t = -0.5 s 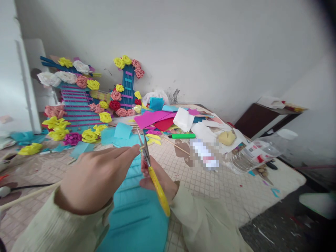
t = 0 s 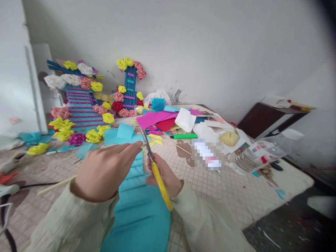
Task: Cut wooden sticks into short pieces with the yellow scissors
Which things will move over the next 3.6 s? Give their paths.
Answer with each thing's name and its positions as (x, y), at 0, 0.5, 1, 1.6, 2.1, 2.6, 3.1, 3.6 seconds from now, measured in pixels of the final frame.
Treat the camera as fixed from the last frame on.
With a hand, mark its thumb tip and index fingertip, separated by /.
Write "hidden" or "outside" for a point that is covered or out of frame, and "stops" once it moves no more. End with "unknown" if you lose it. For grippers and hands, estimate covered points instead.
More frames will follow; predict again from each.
long wooden stick: (61, 184) (52, 190) (53, 191) (60, 183) (62, 182) (76, 169) (62, 182) (57, 182)
left hand: (132, 152)/(140, 147) (128, 153)/(135, 157) (129, 156)/(136, 158) (131, 153)/(141, 146) (132, 154)/(142, 147) (145, 154)/(146, 147) (141, 154)/(140, 157) (136, 158)/(139, 160)

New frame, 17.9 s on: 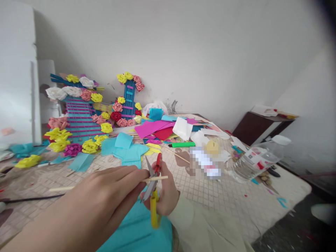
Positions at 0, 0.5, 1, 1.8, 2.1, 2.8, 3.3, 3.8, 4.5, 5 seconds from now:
yellow-handled scissors: (154, 191) (158, 188) (157, 185) (153, 184) (152, 184) (152, 185) (151, 185) (152, 185) (154, 191) (156, 196)
long wooden stick: (65, 188) (56, 196) (43, 208) (39, 209) (35, 208) (26, 213) (20, 222) (24, 222) (41, 208) (47, 203)
left hand: (140, 186)/(148, 189) (147, 177)/(152, 170) (143, 173)/(147, 164) (126, 173)/(139, 167) (130, 172)/(139, 170) (132, 172)/(140, 177) (133, 170)/(135, 177) (135, 170)/(138, 171) (145, 188)/(150, 185) (146, 185)/(149, 182)
right hand: (140, 197)/(150, 163) (146, 194)/(150, 169) (140, 199)/(142, 166) (139, 200)/(140, 173) (138, 200)/(139, 175) (138, 201)/(138, 178) (137, 203)/(137, 179) (138, 199)/(139, 180) unknown

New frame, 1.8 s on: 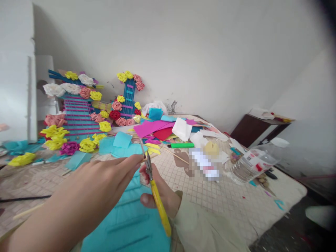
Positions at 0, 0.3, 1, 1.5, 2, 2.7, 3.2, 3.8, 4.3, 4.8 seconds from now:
yellow-handled scissors: (153, 184) (152, 184) (151, 186) (150, 185) (151, 186) (153, 192) (155, 197) (153, 186) (152, 187) (151, 183)
long wooden stick: (33, 209) (28, 209) (18, 214) (11, 224) (15, 223) (35, 208) (41, 203) (37, 207) (31, 218) (26, 222)
left hand: (125, 173)/(139, 167) (129, 172)/(138, 170) (131, 172)/(139, 177) (132, 170)/(134, 177) (134, 170)/(137, 171) (145, 188)/(149, 186) (146, 186)/(149, 182) (135, 172)/(138, 169) (140, 171)/(138, 173) (127, 173)/(136, 170)
right hand: (139, 201)/(139, 173) (137, 201)/(138, 175) (137, 202)/(136, 178) stops

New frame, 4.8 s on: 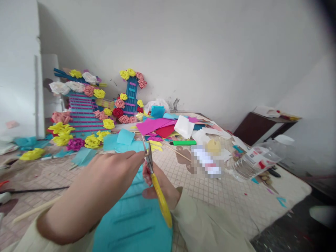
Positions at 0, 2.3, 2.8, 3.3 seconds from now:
long wooden stick: (40, 209) (109, 159) (107, 162) (85, 170)
right hand: (136, 198)/(145, 176) (141, 179)/(148, 170) (139, 177)/(147, 171) (141, 172)/(145, 169)

